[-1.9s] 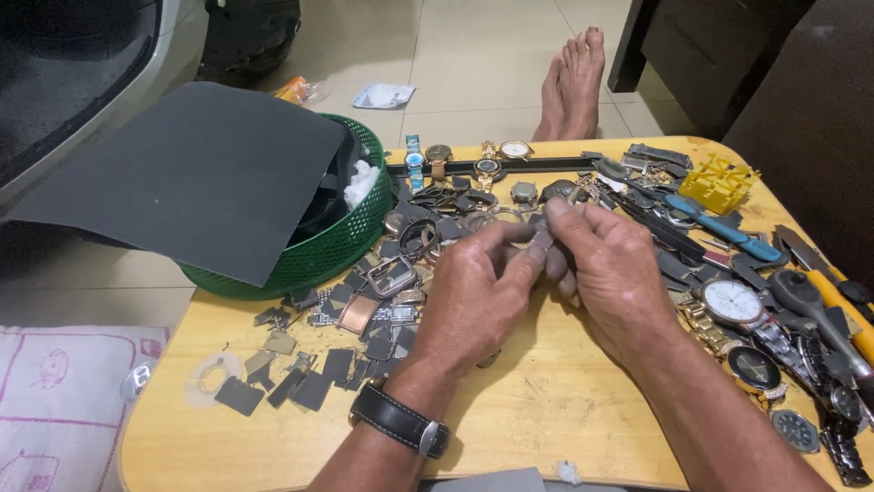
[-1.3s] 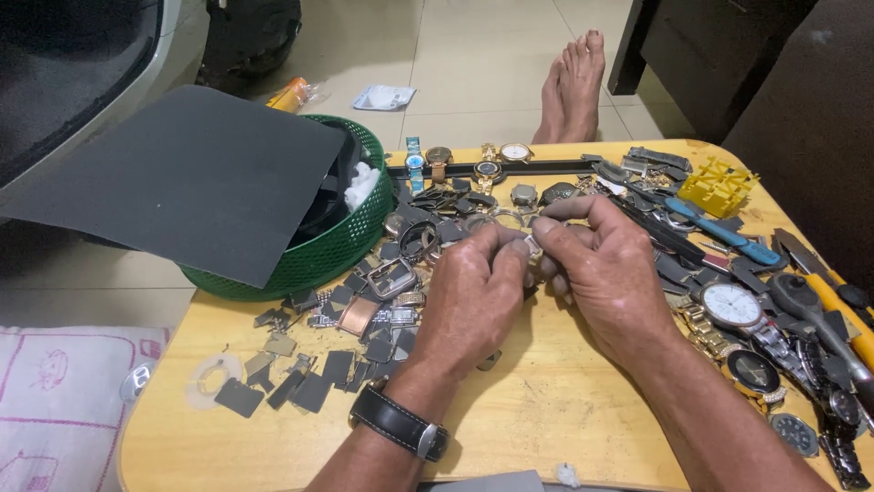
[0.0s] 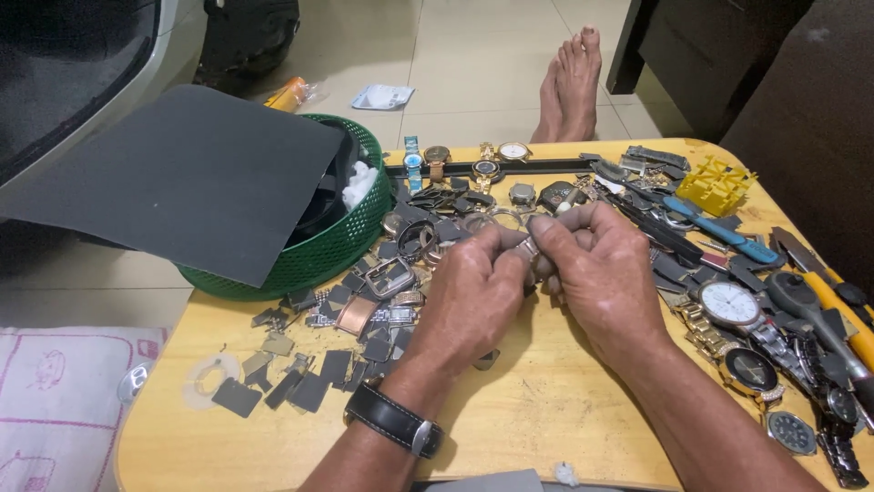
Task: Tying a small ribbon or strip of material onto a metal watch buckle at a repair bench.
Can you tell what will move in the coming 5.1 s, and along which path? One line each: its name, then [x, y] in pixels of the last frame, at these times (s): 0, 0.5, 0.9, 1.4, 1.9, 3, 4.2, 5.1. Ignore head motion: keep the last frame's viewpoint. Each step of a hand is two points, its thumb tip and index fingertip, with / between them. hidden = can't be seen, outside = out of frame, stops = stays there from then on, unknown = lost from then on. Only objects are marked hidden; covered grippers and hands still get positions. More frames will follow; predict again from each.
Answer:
right hand: [538, 224]/[547, 228] [530, 239]/[544, 241] [539, 228]/[553, 231] [531, 240]/[547, 241] [541, 227]/[555, 230] [533, 235]/[549, 236] [532, 243]/[545, 245] [529, 240]/[544, 228]

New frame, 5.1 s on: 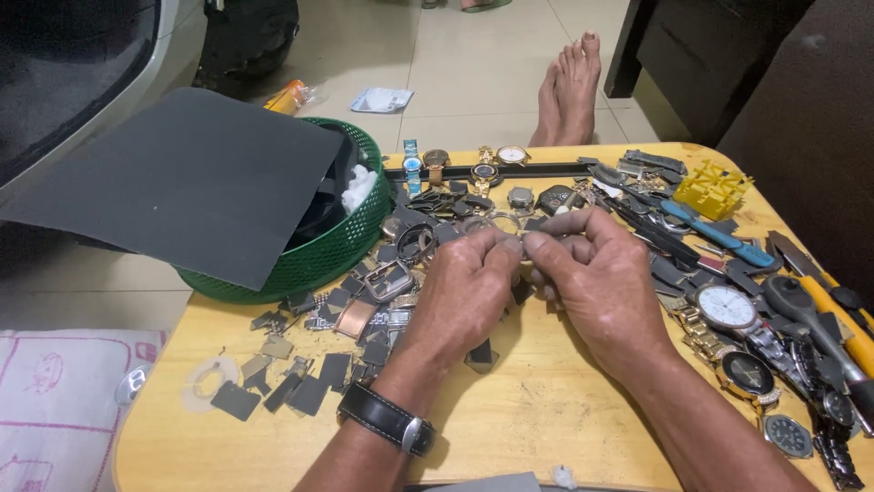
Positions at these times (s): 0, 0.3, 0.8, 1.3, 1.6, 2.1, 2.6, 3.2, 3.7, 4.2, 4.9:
silver metal link watch band: [523, 246] [521, 249] [518, 245] [521, 246] [532, 243] [528, 250] [541, 236] [535, 252] [537, 235] [534, 249] [536, 232]
left hand: [507, 252]/[530, 267] [504, 247]/[526, 264] [501, 243]/[524, 258] [499, 245]/[523, 252] [504, 246]/[528, 257] [505, 246]/[528, 265] [504, 248]/[525, 258] [521, 263]/[539, 259] [508, 260]/[528, 247] [520, 266]/[538, 245] [520, 265]/[534, 241]
right hand: [527, 241]/[543, 230] [529, 235]/[544, 222] [522, 236]/[512, 236] [528, 244]/[535, 232] [531, 255]/[530, 232] [533, 240]/[535, 234] [535, 245]/[545, 218] [538, 234]/[551, 212] [531, 241]/[551, 208] [540, 229]/[551, 207] [534, 236]/[549, 210]

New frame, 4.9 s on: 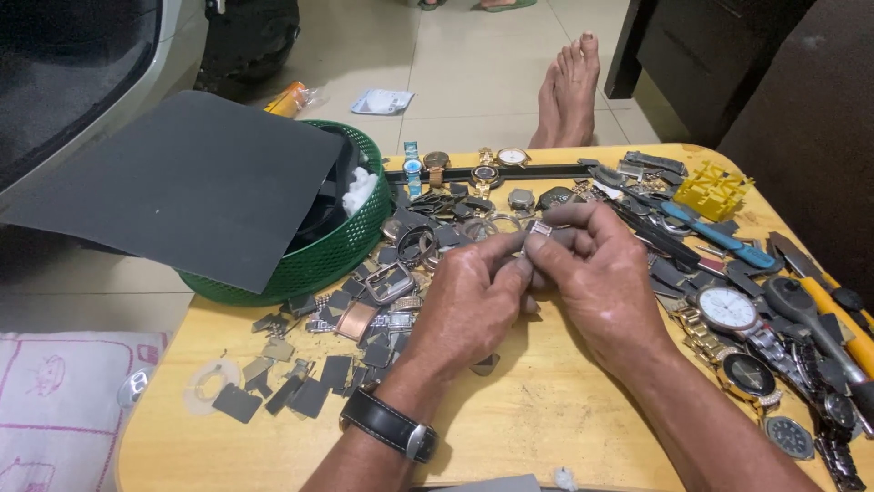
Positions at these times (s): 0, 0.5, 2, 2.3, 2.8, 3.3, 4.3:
silver metal link watch band: [537, 234] [538, 232] [540, 257] [519, 251] [526, 253] [532, 266] [539, 275]
small dark sandpaper strip: hidden hidden [539, 234] [546, 255] [538, 228] hidden hidden
left hand: [521, 267]/[535, 242] [517, 269]/[527, 236] [528, 267]/[540, 274] [511, 247]/[520, 247] [509, 262]/[523, 244] [516, 269]/[532, 241] [521, 281]/[532, 236]
right hand: [535, 237]/[549, 211] [531, 234]/[545, 214] [542, 223]/[557, 210] [552, 218]/[563, 209] [528, 236]/[553, 229] [522, 228]/[542, 228] [531, 231]/[549, 216]

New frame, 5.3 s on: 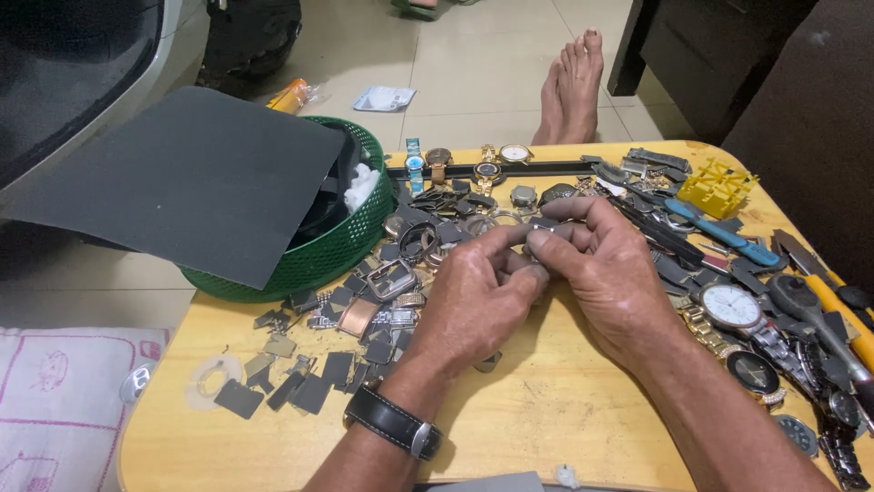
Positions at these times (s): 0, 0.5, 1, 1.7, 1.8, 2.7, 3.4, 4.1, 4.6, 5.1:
silver metal link watch band: [534, 251] [545, 255] [525, 255] [533, 217] [525, 223] [530, 249] [541, 249] [525, 240] [534, 254] [540, 250]
left hand: [529, 281]/[535, 236] [529, 284]/[532, 239] [515, 264]/[516, 222] [516, 263]/[493, 186] [505, 241]/[492, 202] [512, 255]/[526, 247] [517, 253]/[533, 264] [501, 246]/[521, 253] [520, 262]/[537, 232] [519, 265]/[537, 229]
right hand: [533, 235]/[550, 205] [553, 216]/[560, 207] [558, 203]/[567, 213] [533, 227]/[541, 213] [539, 225]/[540, 212] [536, 236]/[559, 208] [551, 222]/[567, 207] [538, 221]/[557, 211] [528, 220]/[550, 212] [537, 219]/[554, 210]

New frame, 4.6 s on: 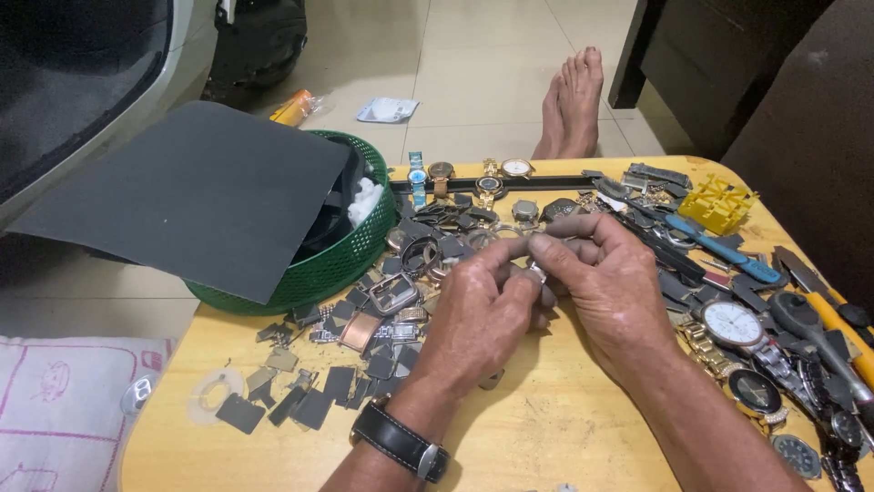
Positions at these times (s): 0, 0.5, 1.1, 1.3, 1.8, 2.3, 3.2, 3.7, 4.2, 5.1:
silver metal link watch band: [535, 271] [542, 267] [543, 269] [549, 263] [526, 251] [529, 259] [535, 254] [540, 263] [509, 269] [533, 272]
small dark sandpaper strip: hidden hidden hidden hidden [542, 239] hidden hidden hidden [544, 267] hidden
left hand: [522, 278]/[538, 249] [521, 282]/[538, 246] [523, 286]/[540, 262] [533, 285]/[542, 270] [512, 264]/[530, 265] [512, 272]/[530, 263] [523, 274]/[539, 257] [523, 275]/[536, 276] [528, 263]/[527, 272] [530, 261]/[530, 270]
right hand: [530, 237]/[551, 228] [539, 235]/[555, 226] [540, 232]/[564, 217] [550, 226]/[569, 219] [555, 229]/[566, 222] [541, 237]/[552, 238] [542, 246]/[552, 222] [541, 239]/[552, 223] [553, 243]/[560, 234] [549, 254]/[550, 242]

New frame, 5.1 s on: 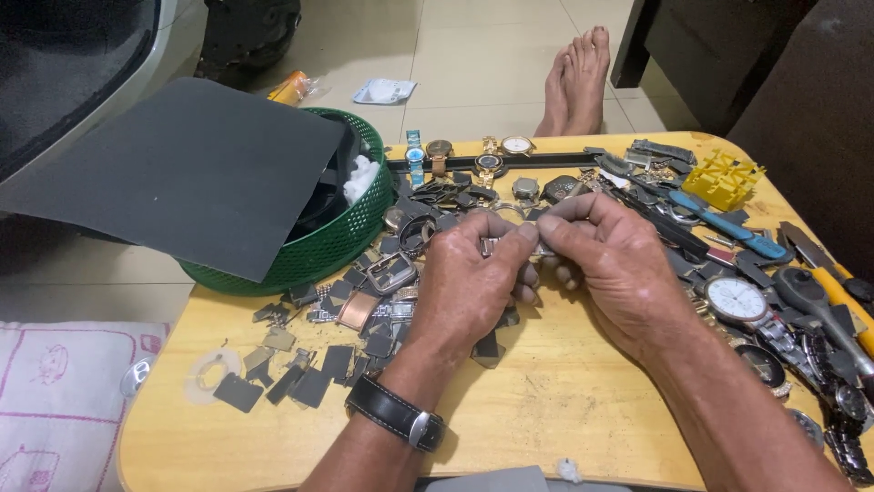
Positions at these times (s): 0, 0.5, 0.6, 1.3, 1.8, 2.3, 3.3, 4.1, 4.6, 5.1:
left hand: [530, 237]/[530, 247] [523, 230]/[528, 241] [526, 231]/[530, 246] [519, 228]/[526, 238] [521, 229]/[528, 242] [516, 224]/[525, 237] [524, 232]/[529, 247] [522, 233]/[529, 243] stops

